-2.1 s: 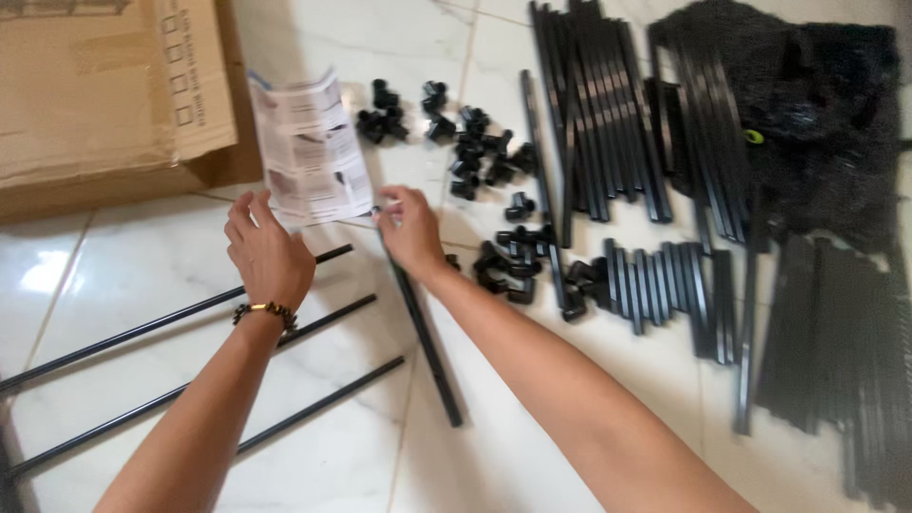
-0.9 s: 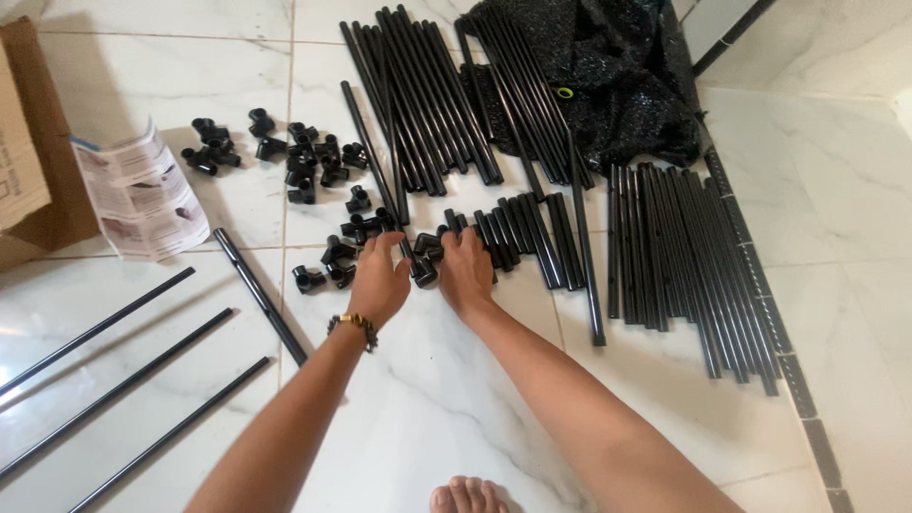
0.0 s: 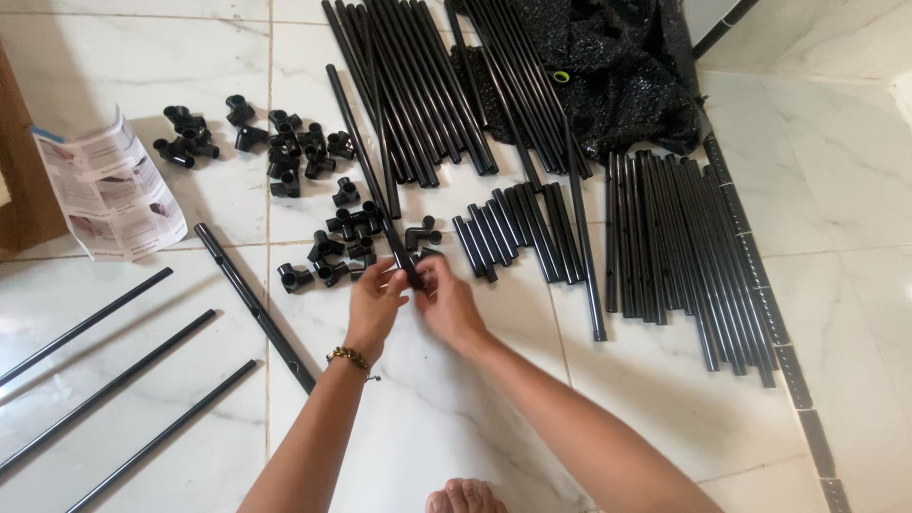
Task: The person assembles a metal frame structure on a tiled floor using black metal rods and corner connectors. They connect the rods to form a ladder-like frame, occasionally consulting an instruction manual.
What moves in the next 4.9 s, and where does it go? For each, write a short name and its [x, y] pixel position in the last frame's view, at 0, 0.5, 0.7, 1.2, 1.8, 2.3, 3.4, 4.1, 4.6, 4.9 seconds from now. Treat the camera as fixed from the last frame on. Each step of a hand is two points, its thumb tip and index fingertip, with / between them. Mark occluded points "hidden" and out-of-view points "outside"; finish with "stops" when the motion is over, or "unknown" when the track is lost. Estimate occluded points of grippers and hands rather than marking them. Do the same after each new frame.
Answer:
short black tube: [402, 254] [355, 262] [340, 262] [262, 262] [265, 260] [317, 264] [325, 276] [321, 275] [259, 275] [252, 280]
left hand: [402, 275]/[396, 264] [350, 251]/[353, 247] [333, 249]/[338, 248] [252, 253]/[258, 241] [284, 262]/[276, 248] [342, 273]/[340, 262] [350, 274]/[349, 274] [350, 264]/[350, 266] [298, 273]/[290, 264] [294, 273]/[288, 268]
right hand: [418, 292]/[420, 268] [394, 277]/[398, 266] [384, 269]/[383, 268] [427, 244]/[421, 229] [470, 233]/[468, 224] [431, 246]/[428, 229] [367, 289]/[375, 273] [361, 284]/[360, 267] [317, 281]/[313, 266] [307, 292]/[298, 271]

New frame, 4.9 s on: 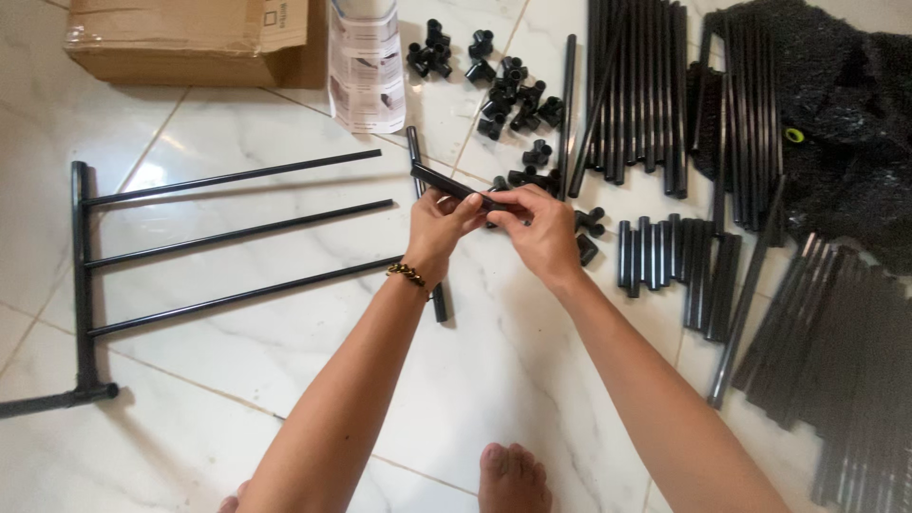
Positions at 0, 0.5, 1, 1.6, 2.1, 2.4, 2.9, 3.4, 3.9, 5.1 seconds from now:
short black tube: [453, 187] [470, 203] [453, 209] [469, 185] [489, 228] [503, 237] [503, 231] [508, 223] stops
short black tube: [623, 254] [623, 254] [623, 254] [623, 254] [619, 244] [616, 239] [612, 230] [614, 204] [511, 210] [500, 178]
left hand: [477, 198]/[471, 192] [422, 168]/[442, 172] [398, 179]/[408, 192] [482, 191]/[488, 187] [495, 243]/[496, 231] [495, 254]/[494, 238] [497, 246]/[495, 226] [476, 248]/[478, 220] [490, 200]/[475, 177] [451, 170]/[439, 175]
right hand: [491, 216]/[492, 196] [487, 224]/[499, 210] [478, 227]/[489, 217] [505, 223]/[501, 224] [582, 235]/[594, 222] [589, 227]/[594, 218] [600, 248]/[621, 248] [603, 221]/[617, 220] [518, 235]/[530, 215] [537, 173]/[544, 168]

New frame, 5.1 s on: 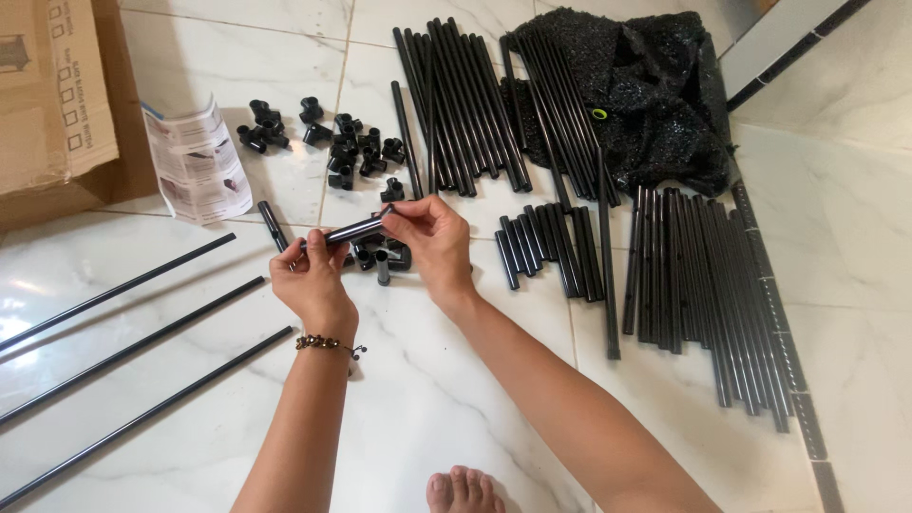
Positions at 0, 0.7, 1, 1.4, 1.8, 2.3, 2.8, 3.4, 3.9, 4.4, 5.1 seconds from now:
short black tube: [349, 232] [350, 230] [365, 228] [412, 243] [400, 267] stops
short black tube: [507, 259] [507, 259] [507, 259] [507, 259] [507, 259] [507, 248] [506, 237] [481, 240] [474, 217] [470, 204] [474, 183]
left hand: [315, 233]/[306, 241] [337, 232]/[308, 228] [354, 225]/[321, 213] [402, 254]/[386, 224] [384, 280]/[380, 248] [362, 289]/[359, 257] [441, 292]/[441, 279] [461, 245]/[452, 221] [434, 208]/[431, 204] [432, 205]/[427, 201] [428, 188]/[432, 184]
right hand: [387, 217]/[394, 211] [399, 233]/[401, 214] [410, 236]/[406, 222] [414, 276]/[421, 260] [411, 270]/[399, 269] [478, 243]/[454, 220] [509, 240]/[522, 241] [477, 252]/[489, 244] [508, 219]/[508, 213] [504, 211]/[506, 200] [497, 194]/[500, 165]

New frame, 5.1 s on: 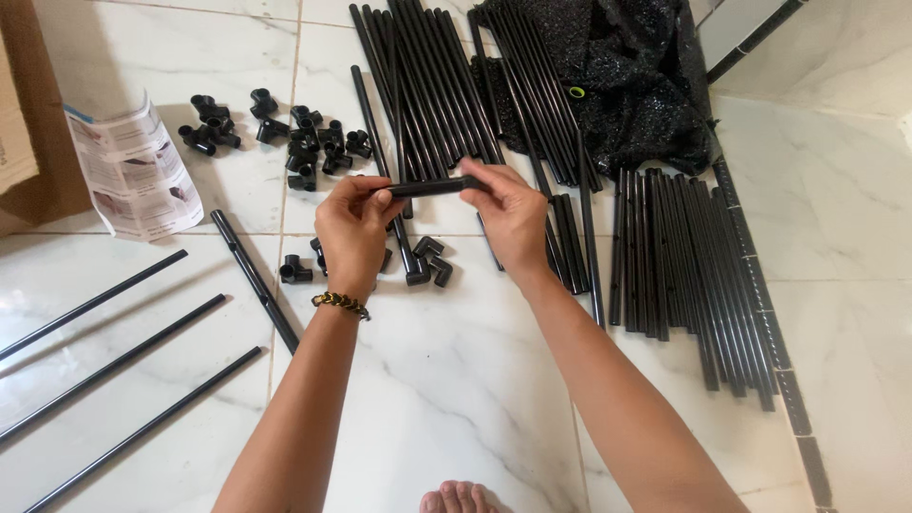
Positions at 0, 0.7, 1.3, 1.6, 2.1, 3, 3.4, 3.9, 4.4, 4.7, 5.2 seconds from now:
short black tube: hidden hidden hidden [343, 282] [350, 280] [320, 293] [203, 256] [219, 237] [219, 236] [210, 247] [201, 251]
short black tube: [362, 272] [362, 272] [383, 265] [375, 279] [377, 276] [336, 281] [221, 239] [247, 237] [251, 233] [233, 229] [223, 233]
short black tube: [430, 187] [378, 224] [363, 268] [357, 290] [363, 281] [327, 286] [207, 247] [229, 237] [232, 236] [216, 234] [205, 238]
black plastic corner connector: hidden hidden hidden hidden [367, 250] [367, 250] [371, 240] [387, 207] [368, 218] hidden hidden
left hand: [384, 189]/[389, 185] [359, 209]/[357, 167] [358, 267]/[358, 238] [354, 294]/[350, 248] [358, 293]/[358, 267] [351, 290]/[351, 288] [245, 242]/[251, 245] [265, 236]/[271, 241] [267, 238]/[268, 227] [242, 234]/[247, 217] [231, 238]/[234, 224]
right hand: [462, 191]/[463, 160] [401, 254]/[397, 239] [383, 285]/[383, 277] [370, 292]/[366, 274] [369, 294]/[362, 278] [355, 309]/[339, 259] [381, 235]/[374, 225] [390, 180]/[385, 195] [356, 193]/[346, 173] [349, 209]/[342, 203] [314, 195]/[299, 144]

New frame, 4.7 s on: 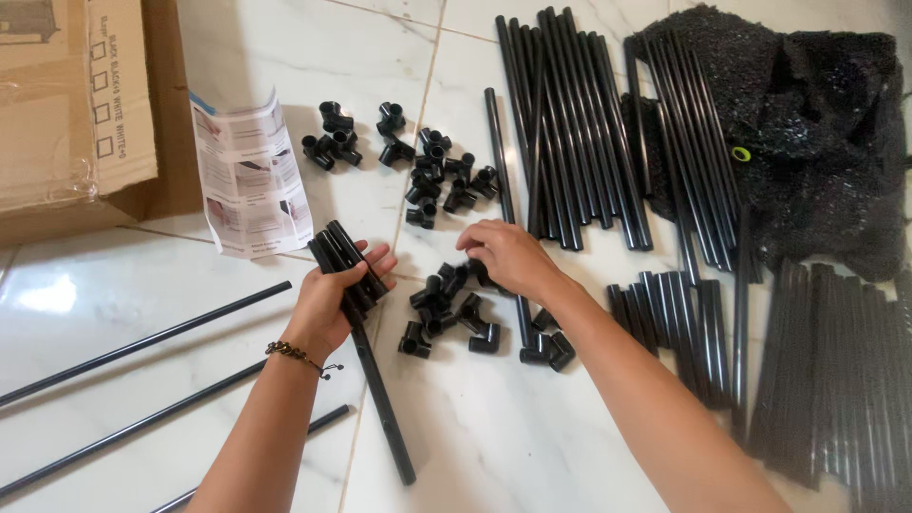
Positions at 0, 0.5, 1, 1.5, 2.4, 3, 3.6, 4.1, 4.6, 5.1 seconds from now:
folded instruction sheet: [251, 177] [251, 177] [251, 177] [251, 177] [226, 146] [258, 156] [268, 175] stops
short black tube: [332, 275] [322, 276] [325, 259] [263, 203] [253, 191] [254, 209] [305, 213] [331, 254] [400, 312] [421, 347]
short black tube: [356, 259] [344, 260] [343, 251] [282, 205] [273, 192] [271, 204] [321, 205] [355, 238] [430, 301] [444, 349]
short black tube: [345, 268] [333, 269] [334, 254] [273, 204] [263, 192] [262, 208] [312, 210] [343, 246] [414, 302] [432, 347]
black plastic corner connector: [433, 144] [433, 144] [433, 144] [450, 161] [452, 169] stops
black plastic corner connector: hidden hidden [412, 202] [412, 202] [466, 194] hidden hidden hidden hidden hidden
black plastic corner connector: [395, 150] [395, 150] [395, 150] [395, 150] [395, 150] [361, 148] [423, 160] stops
left hand: [362, 265]/[366, 245] [349, 265]/[352, 248] [353, 249]/[349, 250] [298, 229]/[257, 214] [286, 209]/[258, 201] [311, 212]/[296, 221] [354, 203]/[341, 211] [365, 236]/[367, 222] [437, 301]/[443, 279] [395, 327]/[448, 314]
right hand: [470, 256]/[463, 247] [438, 235]/[432, 180] [485, 166]/[475, 160] [451, 167]/[449, 151] [480, 205]/[450, 186] [367, 184]/[349, 158] [440, 140]/[411, 142] [402, 246]/[393, 228] [418, 349]/[414, 302] [423, 382]/[422, 367]

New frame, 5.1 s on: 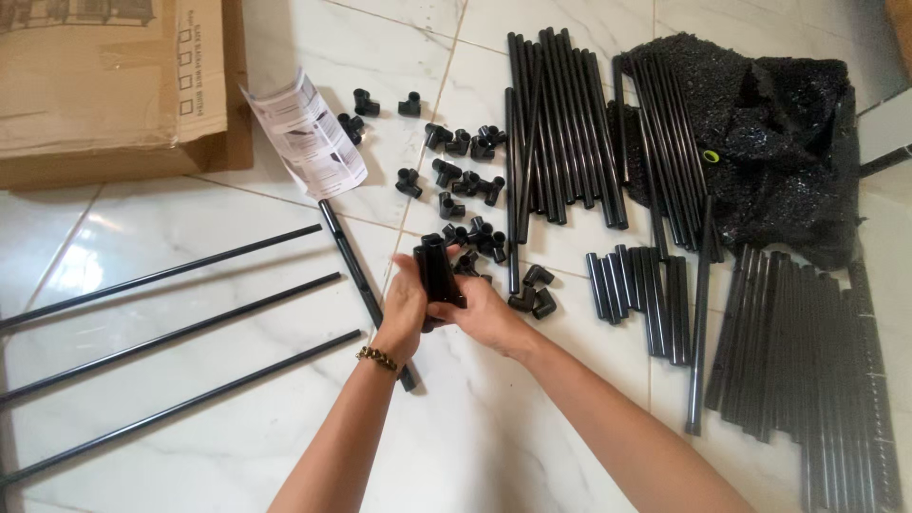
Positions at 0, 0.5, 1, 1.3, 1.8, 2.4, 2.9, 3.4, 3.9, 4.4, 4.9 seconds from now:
folded instruction sheet: [305, 135] [305, 135] [305, 135] [305, 135] [305, 135] [305, 135] [312, 133] [230, 141] [188, 273] [208, 263] [215, 268]
short black tube: [426, 275] [419, 292] [435, 300] [428, 305] [424, 307] stops
short black tube: [446, 271] [443, 286] [450, 299] [451, 306] stops
short black tube: [436, 272] [431, 287] [443, 305] stops
left hand: [406, 251]/[450, 251] [406, 264]/[425, 263] [423, 314]/[448, 284] [420, 322]/[439, 287] [429, 324]/[433, 289] [340, 254]/[344, 228] [314, 165]/[302, 161] [219, 229]/[208, 211] [189, 364]/[180, 349] [204, 364]/[197, 341] [209, 362]/[203, 334]
right hand: [427, 307]/[426, 298] [422, 321]/[418, 312] [428, 317]/[426, 300] [436, 323]/[426, 297] [444, 319]/[432, 298] [461, 284]/[448, 259] [418, 194]/[414, 186] [338, 219]/[343, 183] [277, 329]/[278, 313] [318, 326]/[311, 304] [330, 322]/[324, 315]

